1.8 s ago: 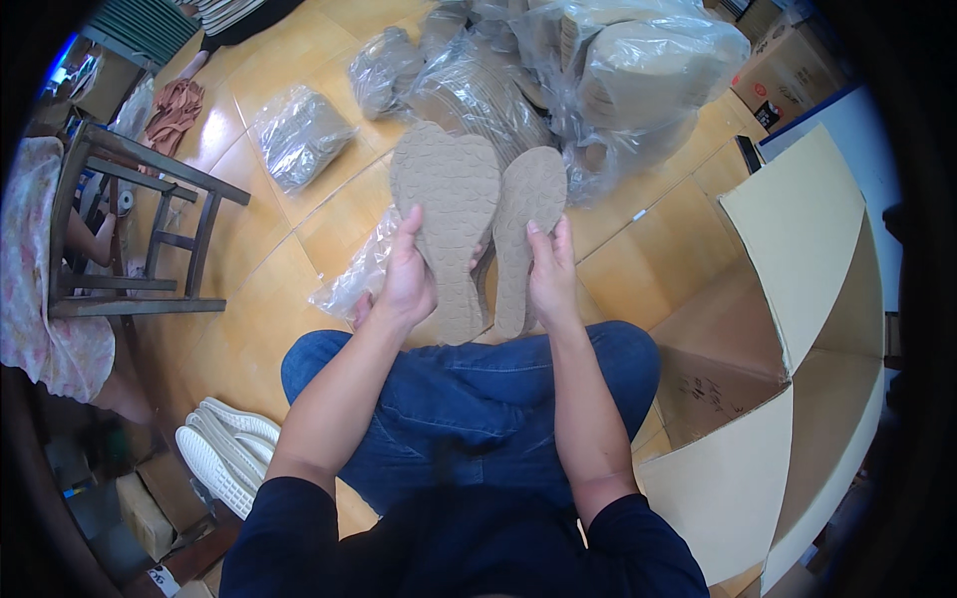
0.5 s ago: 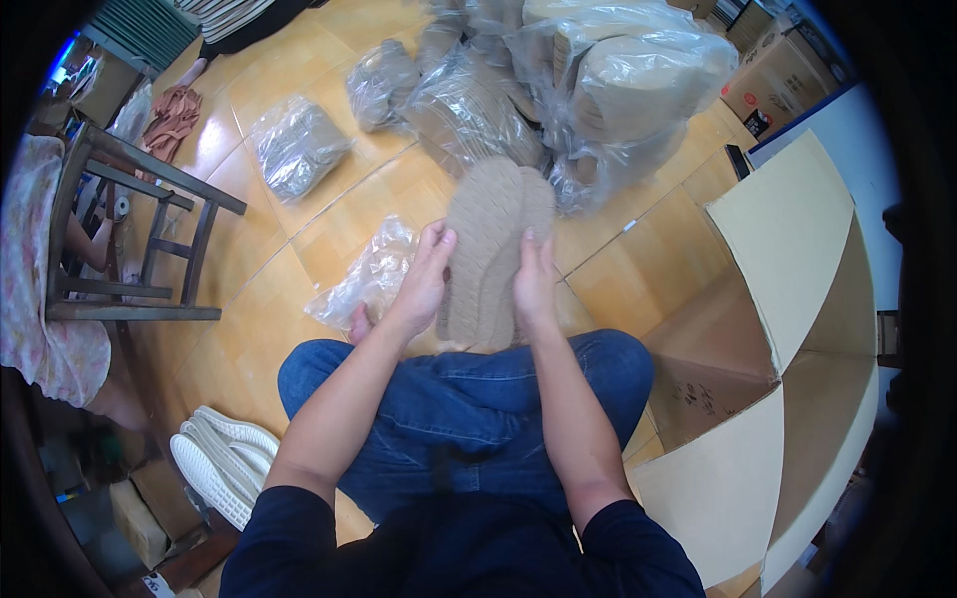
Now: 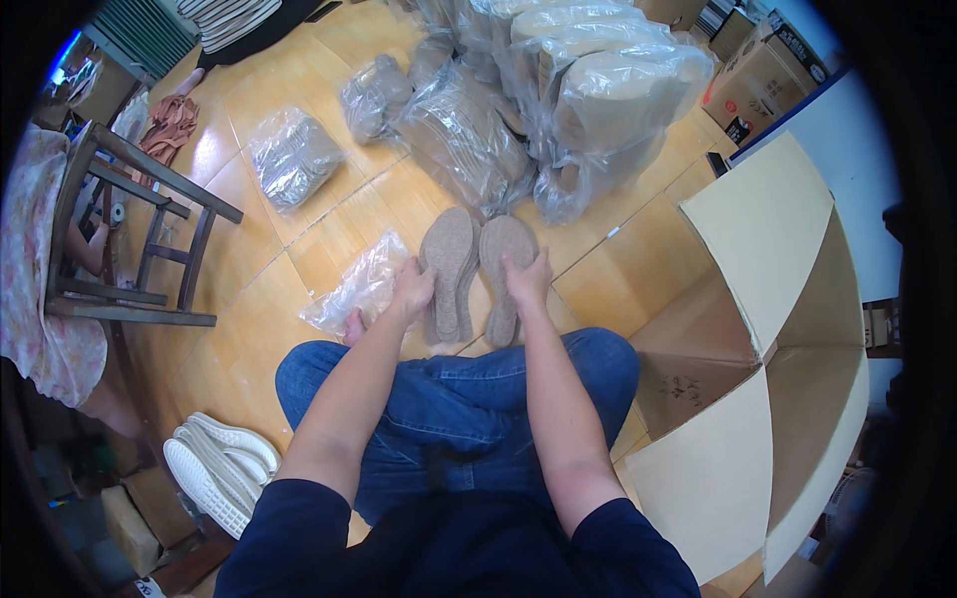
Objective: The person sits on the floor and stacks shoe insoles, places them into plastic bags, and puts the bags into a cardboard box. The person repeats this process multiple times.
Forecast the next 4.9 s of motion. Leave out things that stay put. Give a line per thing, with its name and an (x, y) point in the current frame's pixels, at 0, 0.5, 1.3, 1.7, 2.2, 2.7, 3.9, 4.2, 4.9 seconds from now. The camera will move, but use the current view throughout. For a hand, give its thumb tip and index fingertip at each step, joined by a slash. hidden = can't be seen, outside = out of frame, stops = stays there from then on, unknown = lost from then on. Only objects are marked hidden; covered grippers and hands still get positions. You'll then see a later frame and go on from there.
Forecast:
stack of tan insoles: (477, 275) (478, 273) (472, 264) (461, 275) (457, 273) (457, 269) (436, 397) (440, 367) (468, 371)
left hand: (436, 270)/(425, 255) (451, 264)/(455, 270) (492, 291)/(438, 231) (470, 318)/(454, 238) (477, 314)/(442, 242) (473, 306)/(459, 232) (350, 456)/(398, 235) (308, 338)/(415, 242) (350, 303)/(444, 271)
right hand: (505, 254)/(549, 245) (499, 257)/(515, 255) (509, 243)/(497, 259) (509, 244)/(522, 242) (490, 236)/(503, 222) (504, 227)/(503, 220) (628, 446)/(638, 273) (571, 410)/(639, 284) (590, 306)/(583, 221)

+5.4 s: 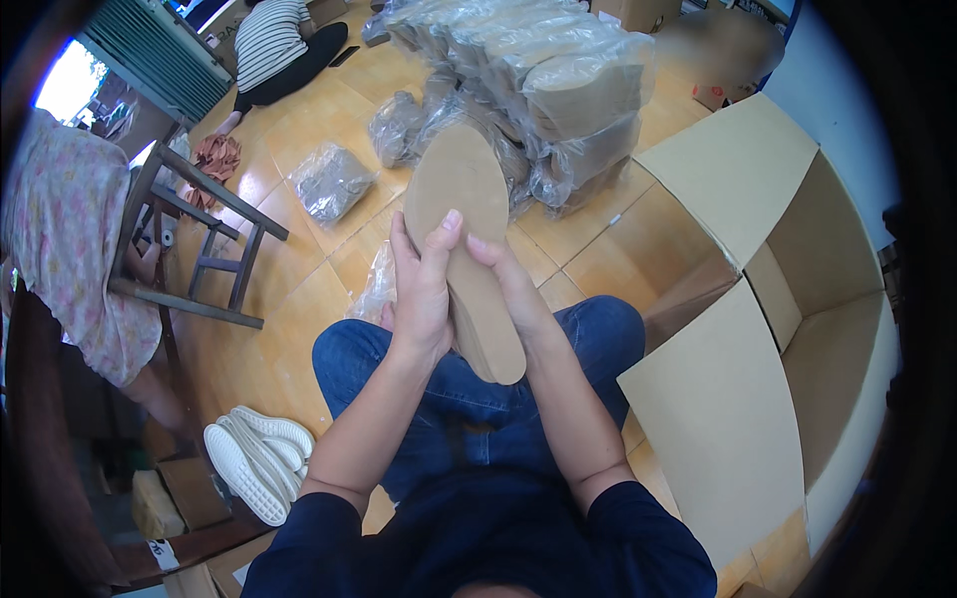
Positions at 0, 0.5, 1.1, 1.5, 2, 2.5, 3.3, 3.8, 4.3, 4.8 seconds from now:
stack of tan insoles: (465, 251) (529, 251) (546, 245) (532, 248) (513, 250) (482, 308) (496, 319) (500, 296) (541, 264) (425, 282)
clear plastic bag: (375, 287) (375, 287) (409, 273) (412, 276) (435, 256) (435, 250) (479, 242) (484, 233) (537, 278) (427, 291)
left hand: (444, 217)/(437, 202) (431, 232)/(406, 229) (451, 277)/(431, 243) (465, 288)/(472, 261) (420, 269)/(420, 258) (404, 296)/(400, 235) (444, 343)/(440, 319) (490, 302)/(491, 291) (457, 420)/(467, 396) (377, 300)/(408, 265)
right hand: (477, 232)/(452, 211) (556, 234)/(521, 213) (585, 243)/(553, 216) (582, 239)/(547, 213) (559, 239)/(515, 223) (489, 323)/(483, 278) (542, 291)/(494, 289) (536, 287)/(488, 279) (549, 273)/(522, 258) (409, 304)/(433, 239)

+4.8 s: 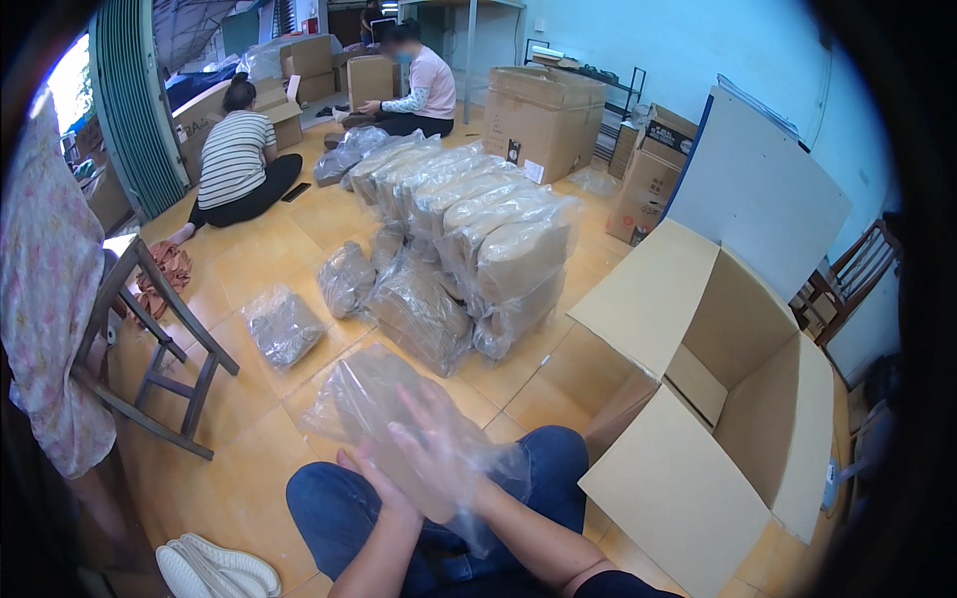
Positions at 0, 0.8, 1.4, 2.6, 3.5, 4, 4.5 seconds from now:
stack of tan insoles: (401, 429) (388, 433) (786, 350) (693, 360) (717, 350) (740, 344) (713, 394)
clear plastic bag: (410, 437) (392, 439) (784, 356) (692, 362) (718, 352) (740, 346) (711, 393)
large open cardboard box: (706, 392) (706, 392) (724, 388) (707, 358) (710, 361) stops
left hand: (354, 445)/(377, 414) (309, 455)/(344, 415) (685, 477)/(707, 429) (664, 455)/(673, 451) (667, 473)/(673, 449) stops
right hand: (395, 448)/(413, 392) (364, 478)/(416, 403) (794, 325)/(771, 330) (657, 398)/(656, 395) (698, 365)/(697, 364) (740, 339)/(743, 343) (713, 429)/(716, 432)

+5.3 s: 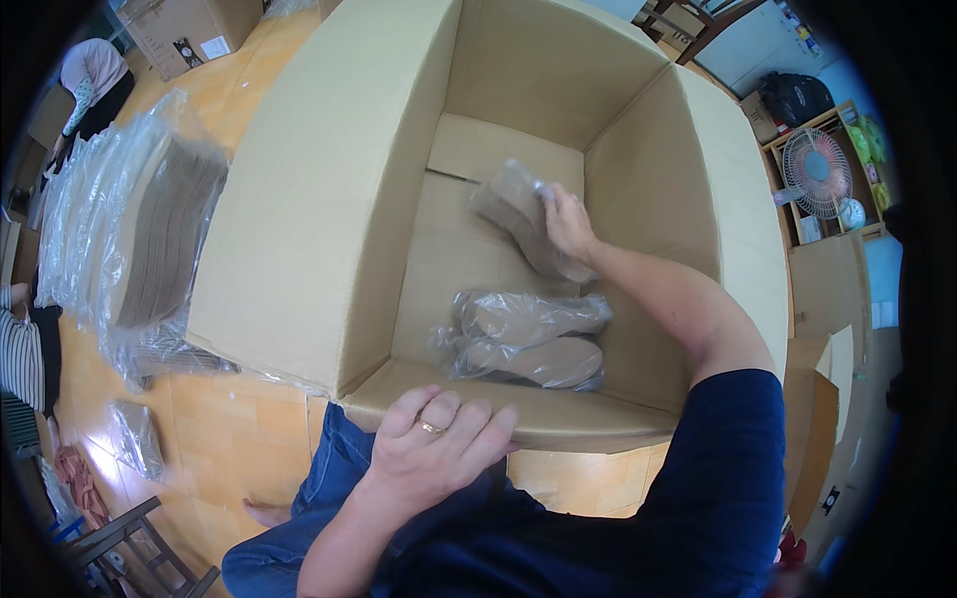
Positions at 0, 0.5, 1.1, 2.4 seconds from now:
stack of tan insoles: (529, 224) (563, 168) (520, 270) (541, 314)
clear plastic bag: (526, 221) (558, 158) (514, 267) (536, 310)
large open cardboard box: (496, 235) (512, 241) (491, 237) (507, 279)
left hand: (510, 434)/(502, 410) (506, 438)/(502, 409) (503, 430)/(502, 413) (473, 438)/(482, 431)
right hand: (546, 196)/(542, 200) (562, 125)/(554, 126) (486, 251)/(489, 253) (485, 260)/(496, 260)

